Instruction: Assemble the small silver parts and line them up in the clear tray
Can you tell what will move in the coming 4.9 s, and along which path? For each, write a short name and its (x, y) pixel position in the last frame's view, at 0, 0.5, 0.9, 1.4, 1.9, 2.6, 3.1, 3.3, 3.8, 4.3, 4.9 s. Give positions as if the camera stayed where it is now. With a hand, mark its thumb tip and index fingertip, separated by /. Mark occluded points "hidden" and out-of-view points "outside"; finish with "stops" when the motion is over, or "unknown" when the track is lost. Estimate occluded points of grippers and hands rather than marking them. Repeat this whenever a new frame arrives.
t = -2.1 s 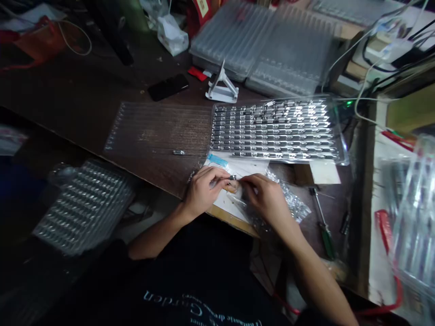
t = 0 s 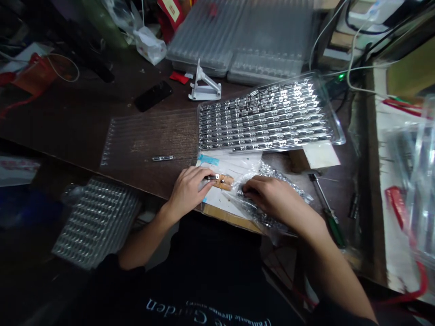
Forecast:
small silver metal part: (212, 177) (218, 182) (216, 183) (217, 180) (218, 182) (212, 242) (218, 250) (221, 247) (213, 241) (197, 214) (200, 201)
left hand: (211, 179)/(213, 177) (220, 182)/(220, 181) (219, 185)/(220, 181) (214, 182)/(217, 184) (212, 181)/(214, 180) (212, 182)/(218, 174) (221, 252)/(225, 247) (222, 250)/(224, 246) (216, 247)/(215, 242) (198, 210)/(206, 205) (208, 208)/(208, 198)
right hand: (248, 191)/(246, 194) (241, 188)/(238, 190) (233, 180)/(226, 179) (228, 178)/(221, 179) (238, 176)/(230, 177) (231, 181)/(225, 176) (241, 175)/(234, 171) (243, 173)/(238, 162) (226, 173)/(228, 155) (229, 172)/(229, 155) (241, 174)/(237, 171)

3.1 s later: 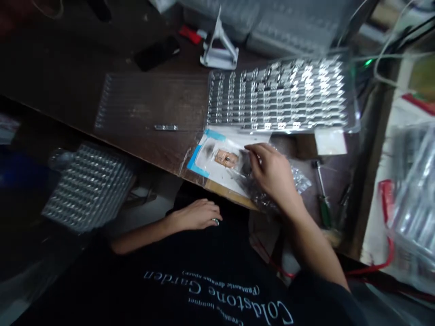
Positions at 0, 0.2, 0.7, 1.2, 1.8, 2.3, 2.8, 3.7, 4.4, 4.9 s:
small silver metal part: (215, 221) (218, 219) (217, 211) (207, 184) (210, 172) (206, 160) (208, 157) (231, 157) (186, 127) (174, 127)
left hand: (217, 223)/(222, 219) (218, 222)/(220, 218) (218, 216)/(216, 212) (206, 180)/(213, 176) (214, 179)/(214, 171) (210, 161)/(213, 156) (212, 158)/(212, 154) (238, 157)/(236, 157) (186, 124)/(188, 125) (249, 127)/(252, 123)
right hand: (251, 151)/(243, 147) (253, 150)/(249, 139) (235, 149)/(238, 131) (238, 148)/(239, 131) (249, 151)/(245, 149) (237, 158)/(224, 156) (233, 161)/(222, 161) (261, 168)/(255, 166) (260, 166)/(255, 172) (260, 171)/(256, 176)

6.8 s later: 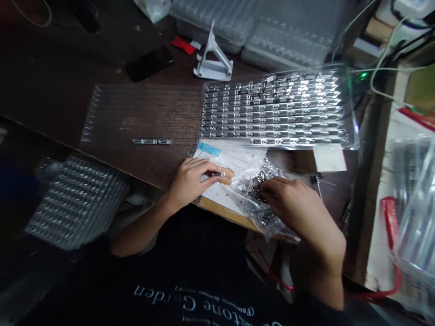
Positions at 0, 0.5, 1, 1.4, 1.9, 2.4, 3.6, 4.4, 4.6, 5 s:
small silver metal part: (217, 174) (219, 174) (212, 170) (212, 169) (211, 169) (226, 175) (177, 144) (182, 141) (171, 142) (171, 142)
left hand: (223, 177)/(220, 173) (223, 177)/(222, 175) (215, 168)/(213, 166) (214, 169)/(213, 167) (212, 168)/(211, 167) (230, 177)/(224, 178) (178, 145)/(179, 141) (191, 142)/(196, 138) (246, 144)/(251, 142) (255, 140)/(257, 141)
right hand: (268, 192)/(264, 196) (265, 192)/(261, 196) (244, 184)/(234, 183) (229, 172)/(221, 169) (225, 180)/(209, 172) (247, 186)/(247, 179) (224, 181)/(211, 179) (255, 191)/(250, 188) (257, 190)/(252, 195) (248, 192)/(244, 186)

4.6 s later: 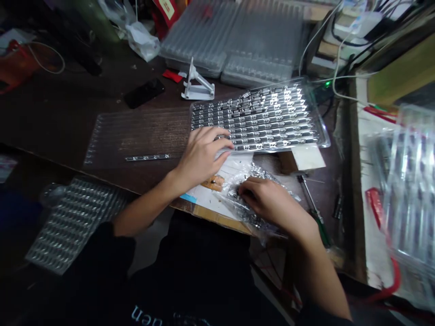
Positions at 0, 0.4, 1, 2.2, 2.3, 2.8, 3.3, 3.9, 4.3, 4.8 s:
small silver metal part: hidden (236, 143) (203, 175) (198, 177) (198, 176) (215, 178) (216, 180) (219, 167) (222, 169) (185, 167)
left hand: (228, 150)/(233, 148) (235, 146)/(238, 146) (206, 177)/(207, 173) (200, 180)/(201, 176) (199, 177)/(201, 175) (218, 178)/(215, 177) (220, 181)/(218, 180) (210, 177)/(208, 180) (221, 169)/(225, 169) (189, 168)/(190, 164)
right hand: (247, 192)/(243, 197) (238, 194)/(234, 190) (238, 189)/(238, 193) (213, 185)/(205, 181) (219, 183)/(209, 176) (241, 190)/(241, 191) (244, 181)/(237, 182) (235, 177)/(228, 178) (237, 178)/(230, 178) (219, 183)/(211, 184)

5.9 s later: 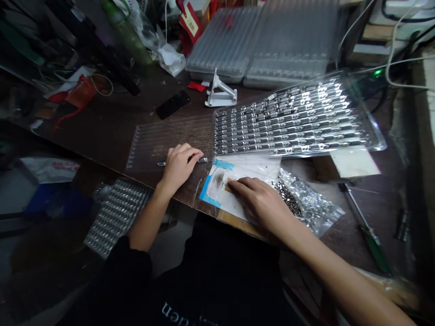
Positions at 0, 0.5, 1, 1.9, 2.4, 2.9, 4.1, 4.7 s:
small silver metal part: (202, 160) (190, 155) (188, 156) (182, 164) stops
small silver metal part: hidden hidden hidden hidden (244, 171) (232, 187) (225, 183) (241, 188)
left hand: (201, 153)/(202, 155) (191, 153)/(191, 154) (191, 156)/(193, 148) (270, 154)/(273, 151) (247, 170)/(248, 171) (234, 188)/(236, 185) (228, 183)/(226, 183) (247, 189)/(242, 190)
right hand: (243, 195)/(227, 182) (258, 190)/(245, 181) (260, 189)/(246, 182) (277, 201)/(274, 209) (282, 194)/(262, 188) (268, 184)/(256, 182) (245, 191)/(237, 187) (266, 191)/(264, 193)

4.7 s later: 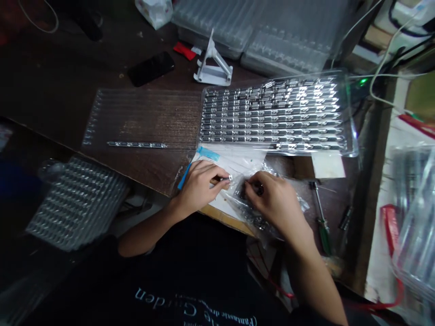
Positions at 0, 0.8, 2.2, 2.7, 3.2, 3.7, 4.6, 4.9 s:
small silver metal part: (225, 178) (185, 152) (170, 146) stops
small silver metal part: hidden hidden hidden (217, 164) (216, 178) (216, 180) (228, 179) (224, 179)
left hand: (230, 180)/(226, 181) (186, 153)/(187, 151) (288, 146)/(287, 143) (221, 165)/(224, 164) (220, 181)/(222, 177) (216, 178)/(221, 178) (232, 182)/(230, 180) (229, 179)/(228, 180)
right hand: (248, 183)/(247, 185) (224, 184)/(216, 180) (262, 189)/(252, 194) (260, 185)/(250, 184) (242, 182)/(234, 181) (234, 180)/(226, 179) (249, 192)/(248, 186) (253, 191)/(248, 196)

